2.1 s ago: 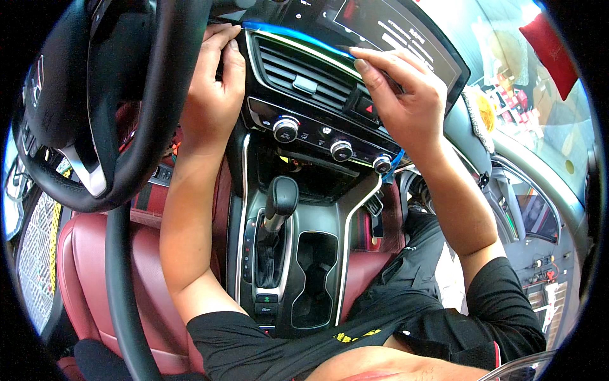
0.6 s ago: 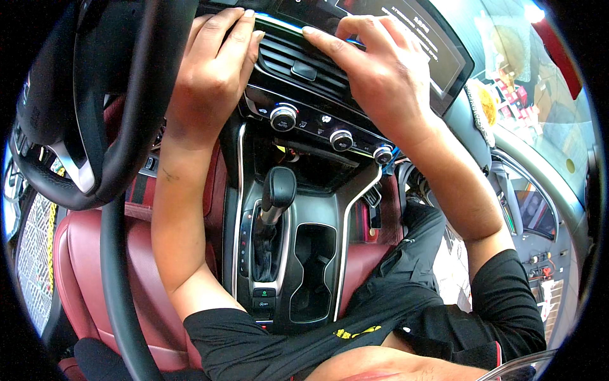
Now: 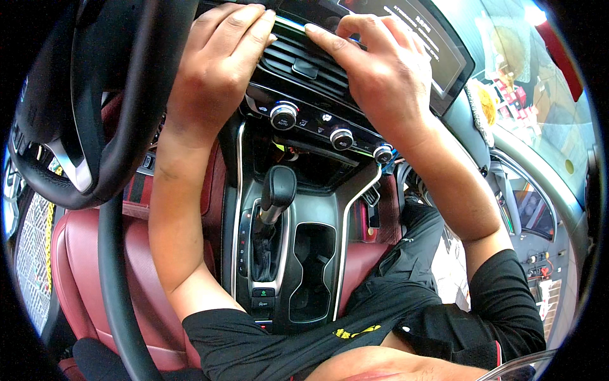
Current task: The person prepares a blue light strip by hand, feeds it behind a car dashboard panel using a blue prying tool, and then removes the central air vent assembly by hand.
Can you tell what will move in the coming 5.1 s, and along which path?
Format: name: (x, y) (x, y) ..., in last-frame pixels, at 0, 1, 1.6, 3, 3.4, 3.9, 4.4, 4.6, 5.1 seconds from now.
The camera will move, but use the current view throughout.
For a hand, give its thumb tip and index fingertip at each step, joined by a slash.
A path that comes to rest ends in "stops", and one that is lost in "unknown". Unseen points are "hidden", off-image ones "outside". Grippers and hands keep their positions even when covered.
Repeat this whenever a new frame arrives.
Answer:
long blue light strip: (293, 24) (313, 29) (313, 32) (370, 55) (371, 63) (373, 63) (382, 55) (385, 53) (374, 64)
twisted blue backing film: (387, 168) (389, 163) (390, 164) (405, 151) (416, 151) (416, 153) (411, 135) (419, 136) (409, 144)
left hand: (270, 40)/(276, 10) (274, 41)/(277, 9) (272, 38)/(278, 9) (265, 39)/(271, 14) (262, 39)/(269, 13) (270, 43)/(275, 19) (285, 48)/(287, 27) (285, 49)/(287, 26) (284, 49)/(291, 23)
right hand: (353, 52)/(306, 29) (363, 66)/(341, 40) (359, 65)/(338, 41) (417, 97)/(403, 72) (417, 104)/(396, 78) (412, 104)/(402, 83) (431, 87)/(423, 71) (433, 89)/(424, 72) (415, 99)/(400, 84)

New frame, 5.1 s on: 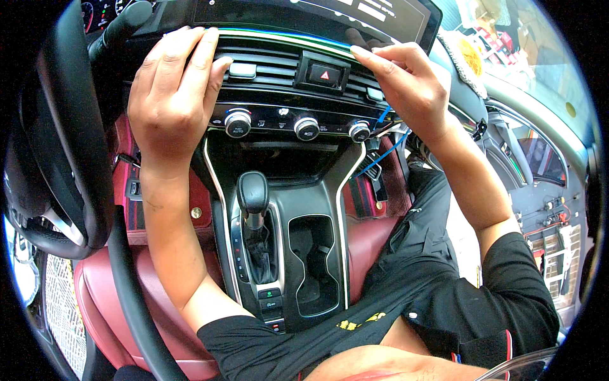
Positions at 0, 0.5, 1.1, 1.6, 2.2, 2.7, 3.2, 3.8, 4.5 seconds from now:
long blue light strip: (319, 40) (322, 40) (319, 42) (322, 43) (326, 45) (323, 45) (329, 48) (348, 51) (303, 38)
left hand: (218, 56)/(215, 29) (218, 57)/(216, 29) (222, 56)/(219, 29) (245, 60)/(232, 27) (247, 63)/(237, 28) (247, 63)/(237, 29) (275, 70)/(274, 32) (338, 80)/(335, 47) (171, 54)/(164, 35)

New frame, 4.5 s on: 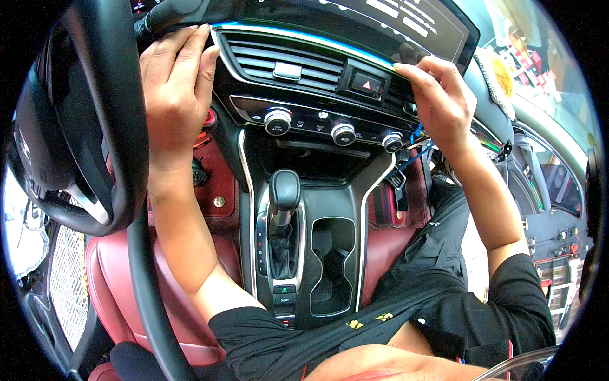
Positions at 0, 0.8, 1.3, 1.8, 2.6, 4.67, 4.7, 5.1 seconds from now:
long blue light strip: (347, 46) (349, 47) (346, 46) (355, 49) (352, 49) (364, 53) (366, 54) (374, 58)
left hand: (215, 45)/(209, 26) (225, 36)/(218, 23) (238, 35)/(230, 16) (230, 37)/(227, 22) (208, 41)/(208, 27) (264, 43)/(256, 27) (270, 44)/(262, 27) (274, 49)/(273, 22)
right hand: (416, 78)/(401, 67) (417, 78)/(402, 68) (415, 78)/(401, 67) (412, 77)/(401, 69) (415, 80)/(402, 69) (415, 79)/(401, 68) (415, 79)/(401, 68) (432, 88)/(417, 73)

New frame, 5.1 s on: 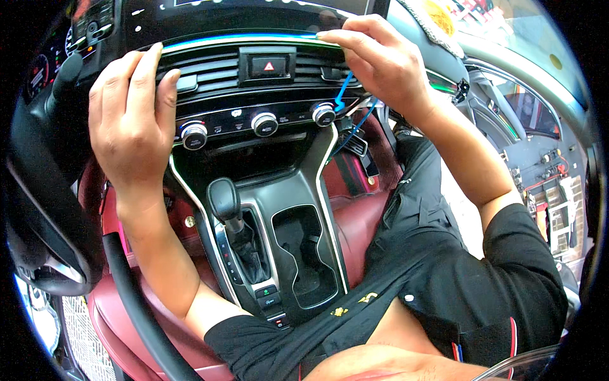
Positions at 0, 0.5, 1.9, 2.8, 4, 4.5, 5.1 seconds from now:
long blue light strip: (271, 36) (330, 43) (191, 129) (316, 72) (331, 70) (336, 69) (338, 64)
twisted blue backing film: (341, 97) (417, 99) (350, 153) (435, 104) (439, 113) (437, 106) (438, 106)
left hand: (167, 69)/(159, 43) (157, 78)/(151, 52) (256, 78)/(245, 49) (257, 75)/(266, 47) (332, 82)/(341, 57) (356, 83)/(358, 61) (363, 80)/(357, 57)
right hand: (352, 46)/(327, 35) (440, 83)/(434, 68) (353, 160)/(340, 133) (442, 80)/(435, 70) (442, 90)/(440, 81) (442, 89)/(439, 78) (446, 81)/(442, 73)

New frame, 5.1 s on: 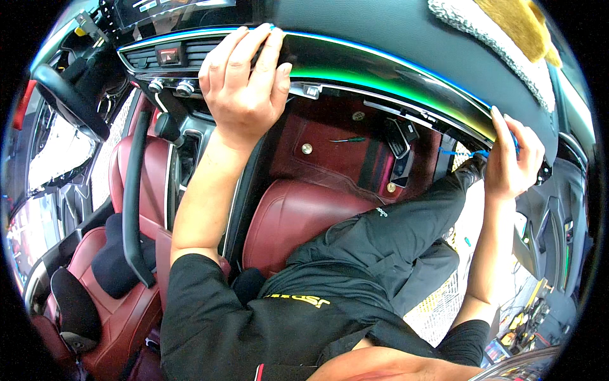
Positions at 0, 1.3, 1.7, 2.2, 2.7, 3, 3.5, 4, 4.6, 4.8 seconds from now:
long blue light strip: (314, 36) (336, 53) (339, 52) (376, 61) (334, 41) (334, 41) (334, 41) (334, 41) (334, 41) (320, 43)
twisted blue backing film: (464, 153) (457, 158) (458, 159) (461, 157) (455, 171) stops
left hand: (284, 62)/(278, 33) (351, 80)/(353, 48) (359, 84)/(365, 52) (388, 115)/(402, 90) (388, 235)/(408, 229) (380, 254)/(400, 246) (379, 249)/(400, 242) (379, 245)/(402, 238) (298, 104)/(291, 72) (299, 78)/(282, 42)
right hand: (505, 131)/(496, 109) (488, 140)/(489, 116) (487, 138)/(491, 117) (507, 158)/(513, 140) (461, 354)/(467, 349) (460, 378)/(465, 375) outside (513, 376)/(507, 380) (484, 221)/(483, 213) (445, 209)/(446, 206)

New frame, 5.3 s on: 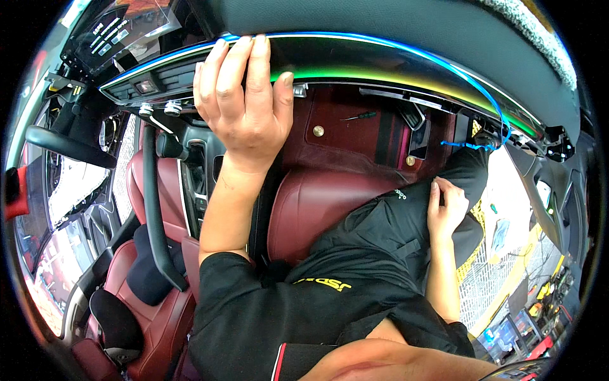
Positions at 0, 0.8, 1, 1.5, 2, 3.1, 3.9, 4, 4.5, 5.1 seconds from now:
long blue light strip: (300, 34) (343, 30) (360, 31) (378, 39) (372, 47) (324, 28) (380, 32) (383, 33) (390, 38) (409, 43)
twisted blue backing film: (466, 145) (466, 145) (466, 145) (460, 166) (464, 166) (432, 220) (359, 132) stops
left hand: (292, 70)/(260, 38) (332, 66)/(327, 32) (337, 65)/(327, 30) (458, 146)/(461, 109) (483, 164)/(485, 151) (435, 239)/(436, 225) (373, 47)/(387, 36) (377, 39)/(386, 28) (385, 37)/(392, 28) (381, 35)/(405, 30)
right hand: (435, 184)/(438, 182) (455, 184)/(463, 179) (481, 152)/(501, 148) (492, 172)/(493, 154) (507, 179)/(511, 158) (533, 139)/(526, 124) (525, 120)/(534, 115) (526, 121)/(534, 114) (513, 103)/(525, 105) (528, 113)/(544, 124)

